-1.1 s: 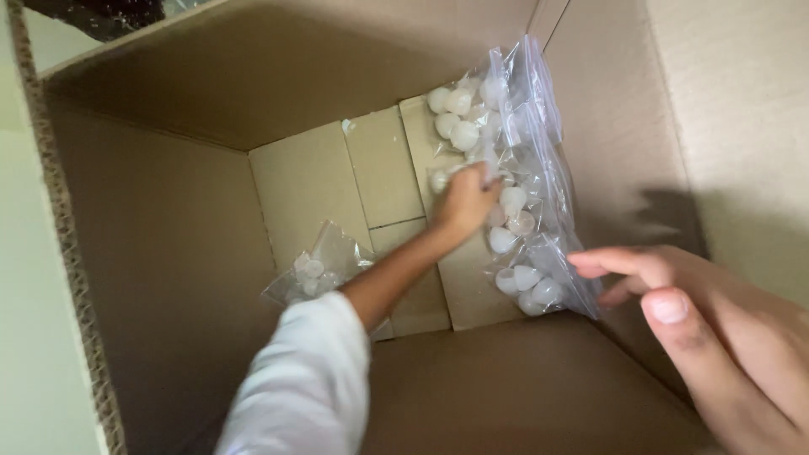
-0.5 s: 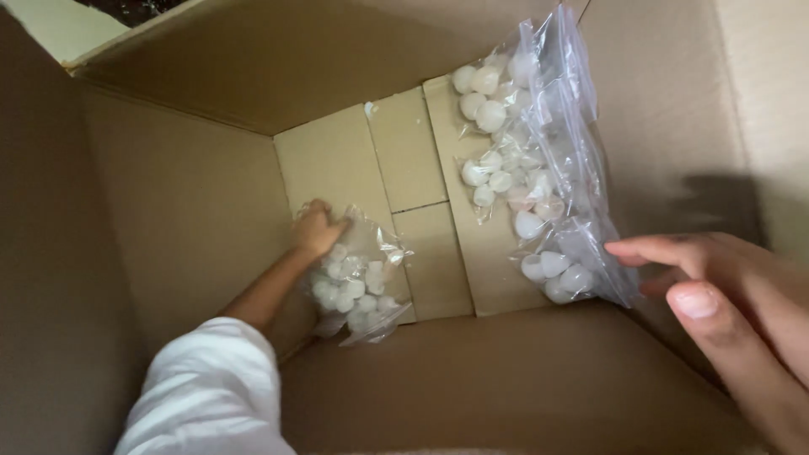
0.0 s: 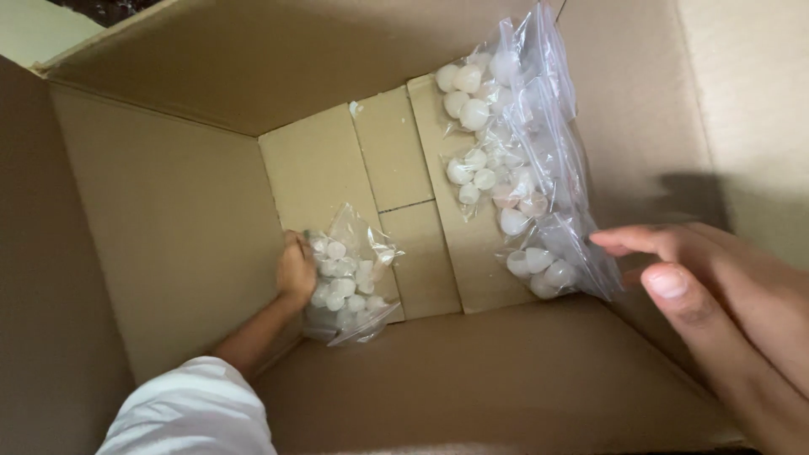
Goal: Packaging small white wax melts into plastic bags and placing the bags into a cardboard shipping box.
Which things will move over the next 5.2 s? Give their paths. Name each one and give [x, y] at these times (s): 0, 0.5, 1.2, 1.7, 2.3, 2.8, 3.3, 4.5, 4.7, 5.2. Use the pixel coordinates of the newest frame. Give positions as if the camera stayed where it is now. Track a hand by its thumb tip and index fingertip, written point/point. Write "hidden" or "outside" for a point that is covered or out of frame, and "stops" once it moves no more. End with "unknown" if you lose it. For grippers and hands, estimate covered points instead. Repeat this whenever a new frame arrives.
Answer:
clear bag of white wax melts: [334, 258] [337, 263] [338, 239] [455, 254] [446, 215] stops
clear bag of white wax melts: hidden hidden [356, 269] [356, 269] [356, 269] [390, 245] [492, 255] [451, 267] stops
clear bag of white wax melts: [339, 293] [339, 293] [339, 293] [339, 293] [339, 293] [339, 293] [339, 293] [307, 251] [330, 166] [377, 84]
left hand: [307, 241]/[298, 239] [313, 280]/[313, 286] [317, 225]/[321, 229] [427, 252]/[416, 244] [439, 234]/[433, 207] [376, 228]/[371, 229] [503, 280]/[492, 289] [297, 255]/[298, 255] [306, 185]/[311, 186] [402, 84]/[392, 86]
right hand: [662, 262]/[614, 237] [652, 262]/[608, 236] [639, 272]/[597, 246] [640, 280]/[599, 255] [673, 274]/[626, 247] [667, 273]/[628, 246] [666, 276]/[620, 246] [624, 287]/[583, 249] [613, 289]/[575, 247] [597, 283]/[562, 242]

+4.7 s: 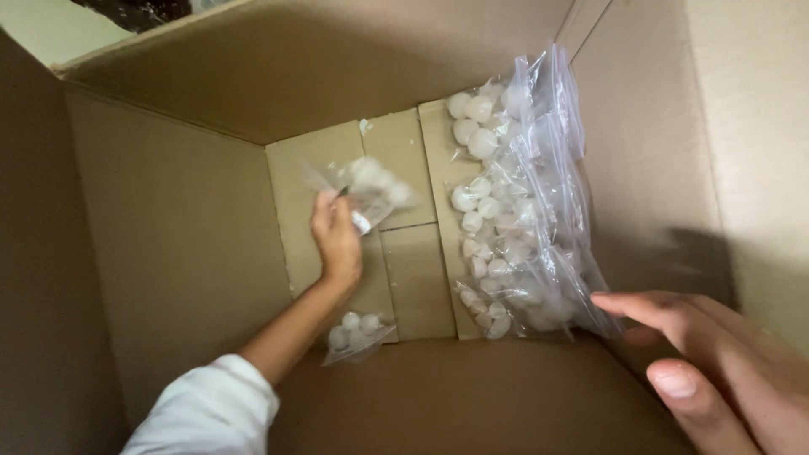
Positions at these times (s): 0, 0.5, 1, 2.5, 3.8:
clear bag of white wax melts: [372, 187] [426, 109] [444, 121] [428, 150] [428, 150]
clear bag of white wax melts: [356, 334] [356, 334] [356, 334] [411, 171] [415, 183]
left hand: [339, 199]/[345, 200] [444, 108]/[434, 109] [436, 132]/[399, 126] [407, 198]/[406, 189] [419, 216]/[401, 178]
right hand: [668, 353]/[620, 297] [652, 344]/[608, 291] [648, 338]/[606, 291] [639, 375]/[600, 322] [611, 372]/[583, 326]

